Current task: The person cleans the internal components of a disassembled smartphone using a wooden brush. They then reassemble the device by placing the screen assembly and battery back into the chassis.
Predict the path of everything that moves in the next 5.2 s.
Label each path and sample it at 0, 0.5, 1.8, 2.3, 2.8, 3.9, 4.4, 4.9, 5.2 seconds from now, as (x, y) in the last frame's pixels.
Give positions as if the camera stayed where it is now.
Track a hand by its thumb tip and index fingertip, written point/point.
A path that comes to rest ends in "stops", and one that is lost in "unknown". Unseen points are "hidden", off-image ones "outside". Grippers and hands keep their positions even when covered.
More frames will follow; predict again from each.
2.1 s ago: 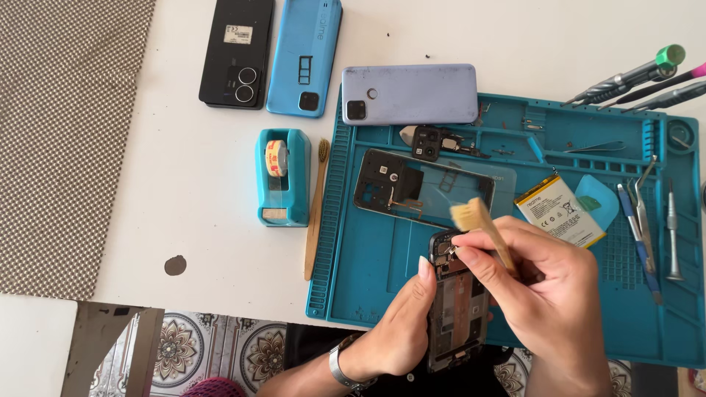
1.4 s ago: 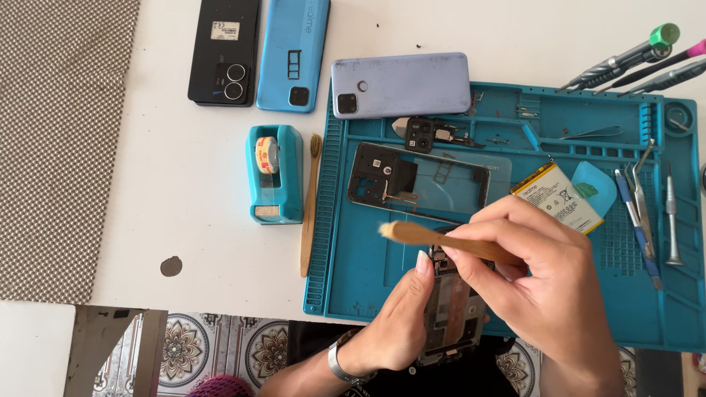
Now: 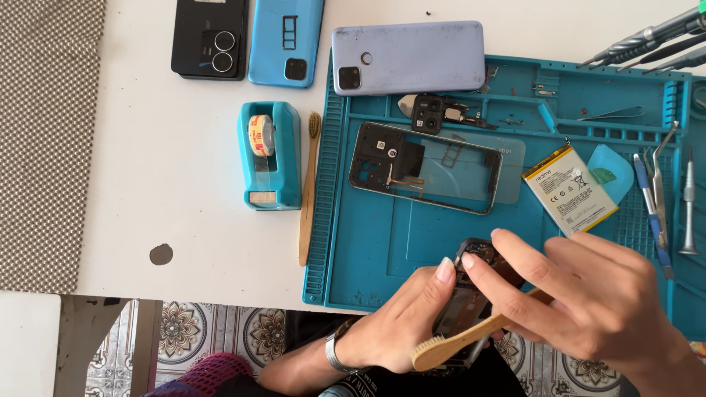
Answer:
opened smartphone chassis with exposed circuit board: (471, 301) (467, 305) (469, 305) (448, 290) (456, 283) (468, 265) stops
wooden toothbrush with pale bristles: (491, 324) (490, 335) (483, 330) (586, 199) (554, 236) stops
left hand: (448, 283)/(479, 286) (436, 265)/(481, 307) (436, 261)/(488, 305) (393, 242)/(472, 227) (439, 350)/(403, 214) (403, 328)/(401, 291) (403, 322)/(402, 289) stops
right hand: (485, 294)/(467, 261) (482, 299)/(468, 262) (469, 307)/(462, 256) (562, 213)/(596, 177) outside/(520, 246) (416, 332)/(413, 304) (415, 327)/(414, 301) (406, 328)/(411, 295) (408, 325)/(412, 296)

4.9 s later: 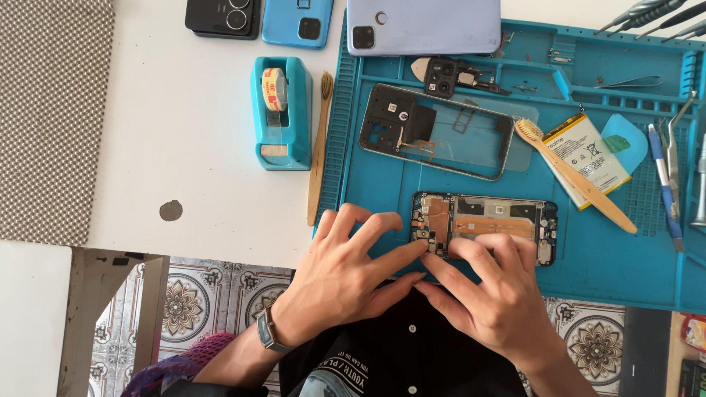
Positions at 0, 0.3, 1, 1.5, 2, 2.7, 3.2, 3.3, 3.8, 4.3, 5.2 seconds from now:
opened smartphone chassis with exposed circuit board: (484, 228) (484, 228) (484, 228) (484, 228) (484, 228) (484, 228) (488, 233) (498, 229) (419, 208) (419, 221) (407, 207)
left hand: (416, 280)/(419, 247) (414, 281)/(420, 246) (420, 281)/(421, 258) (425, 279)/(433, 252) (423, 278)/(417, 256) (420, 274)/(422, 254) (422, 270)/(418, 218) (430, 270)/(395, 188) (335, 214)/(463, 171) (353, 245)/(458, 190) (331, 223)/(451, 189)
right hand: (420, 289)/(427, 256) (422, 286)/(428, 257) (442, 284)/(447, 259) (445, 281)/(446, 256) (442, 285)/(442, 256) (481, 286)/(483, 253) (514, 274)/(536, 211) (521, 264)/(559, 206) (433, 272)/(479, 225) (399, 252)/(414, 249) (615, 258)/(604, 245)

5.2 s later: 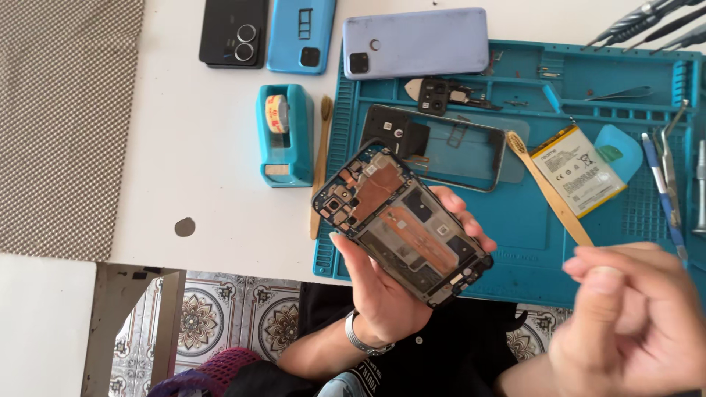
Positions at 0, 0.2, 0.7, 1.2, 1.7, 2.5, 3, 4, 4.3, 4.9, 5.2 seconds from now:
opened smartphone chassis with exposed circuit board: (402, 223) (400, 222) (404, 215) (405, 212) (406, 210) (403, 207) (398, 209) (416, 207) (416, 207) (403, 226) (406, 227)
left hand: (329, 238)/(442, 205) (326, 238)/(434, 193) (402, 235)/(449, 198) (370, 226)/(437, 188) (367, 219)/(434, 183) (371, 211)/(442, 183) (368, 217)/(435, 182) (357, 202)/(446, 188) (357, 202)/(443, 197) (368, 251)/(454, 223) (384, 267)/(458, 214)
right hand: (602, 270)/(592, 258) (564, 254)/(562, 251) (470, 277)/(473, 256) (480, 292)/(472, 276) (479, 284)/(469, 267) (436, 302)/(453, 271) (431, 296)/(470, 257) (445, 302)/(491, 251) (445, 303)/(491, 251) (446, 303)/(483, 261) (441, 305)/(472, 264)

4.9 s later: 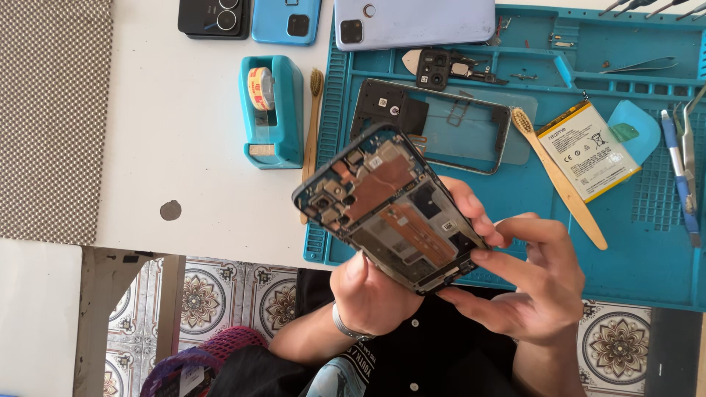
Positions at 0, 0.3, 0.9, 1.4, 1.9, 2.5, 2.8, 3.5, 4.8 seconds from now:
opened smartphone chassis with exposed circuit board: (397, 215) (400, 216) (419, 207) (417, 192) (414, 192) (419, 192) (423, 195) (428, 200) (399, 192)
left hand: (356, 245)/(454, 212) (372, 264)/(458, 201) (400, 242)/(467, 198) (377, 185)/(452, 183) (408, 187)/(461, 176) (398, 194)/(458, 176) (398, 189)/(461, 178) (398, 181)/(465, 190) (380, 186)/(442, 169)
right hand: (444, 294)/(485, 251) (439, 296)/(473, 254) (421, 320)/(440, 276) (446, 286)/(480, 247) (435, 285)/(470, 212) (441, 286)/(474, 215) (443, 287)/(473, 226) (448, 287)/(464, 264) (450, 261)/(441, 262)

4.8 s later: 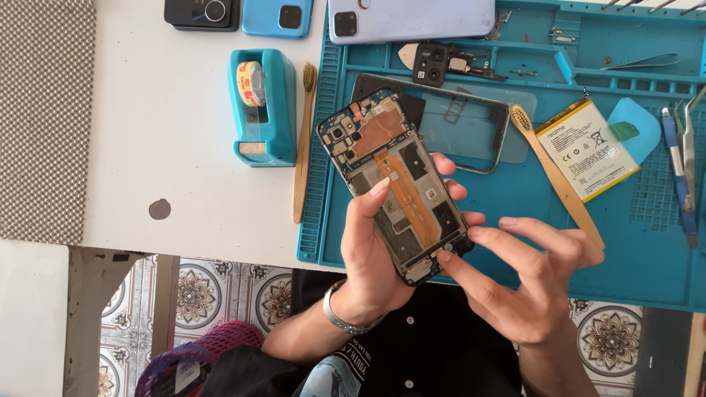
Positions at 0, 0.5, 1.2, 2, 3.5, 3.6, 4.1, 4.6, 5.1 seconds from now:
opened smartphone chassis with exposed circuit board: (396, 187) (403, 192) (403, 194) (429, 219) (486, 267) (484, 261) (497, 270) (495, 270) (490, 266)
left hand: (376, 181)/(441, 163) (386, 193)/(449, 179) (386, 195)/(447, 171) (422, 235)/(475, 205) (454, 270)/(528, 260) (454, 267)/(523, 251) (459, 304)/(515, 236) (459, 298)/(511, 230) (461, 285)/(528, 232)
right hand: (447, 257)/(439, 259) (452, 273)/(444, 267) (447, 268)/(448, 270) (448, 306)/(464, 201) (532, 279)/(600, 208) (513, 281)/(579, 210) (509, 255)/(533, 227) (503, 251)/(537, 224) (505, 245)/(529, 205)

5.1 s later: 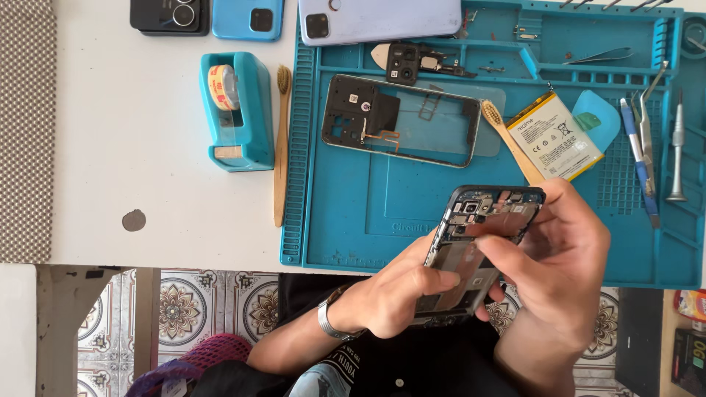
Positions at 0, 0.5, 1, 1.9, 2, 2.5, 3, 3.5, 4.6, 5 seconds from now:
opened smartphone chassis with exposed circuit board: (472, 259) (408, 205) (417, 198) (352, 187) (362, 188) (349, 184) (356, 179) (354, 178) (334, 180) (321, 180)
wooden toothbrush with pale bristles: (527, 168) (527, 168) (527, 168) (545, 164) (532, 196) (499, 250) (469, 266) (465, 262) (502, 268) (500, 262)
left hand: (445, 279)/(506, 223) (372, 189)/(450, 186) (368, 176)/(449, 167) (307, 192)/(351, 127) (309, 182)/(364, 130) (299, 181)/(347, 122) (305, 172)/(365, 123) (303, 170)/(368, 122) (283, 190)/(362, 143) (284, 208)/(362, 152)
right hand: (485, 238)/(506, 198) (523, 218)/(515, 177) (464, 270)/(471, 259) (538, 176)/(554, 182) (529, 219)/(553, 220) (494, 253)/(493, 234) (472, 272)/(474, 255) (471, 252)/(471, 247) (494, 263)/(512, 257) (507, 251)/(510, 242)

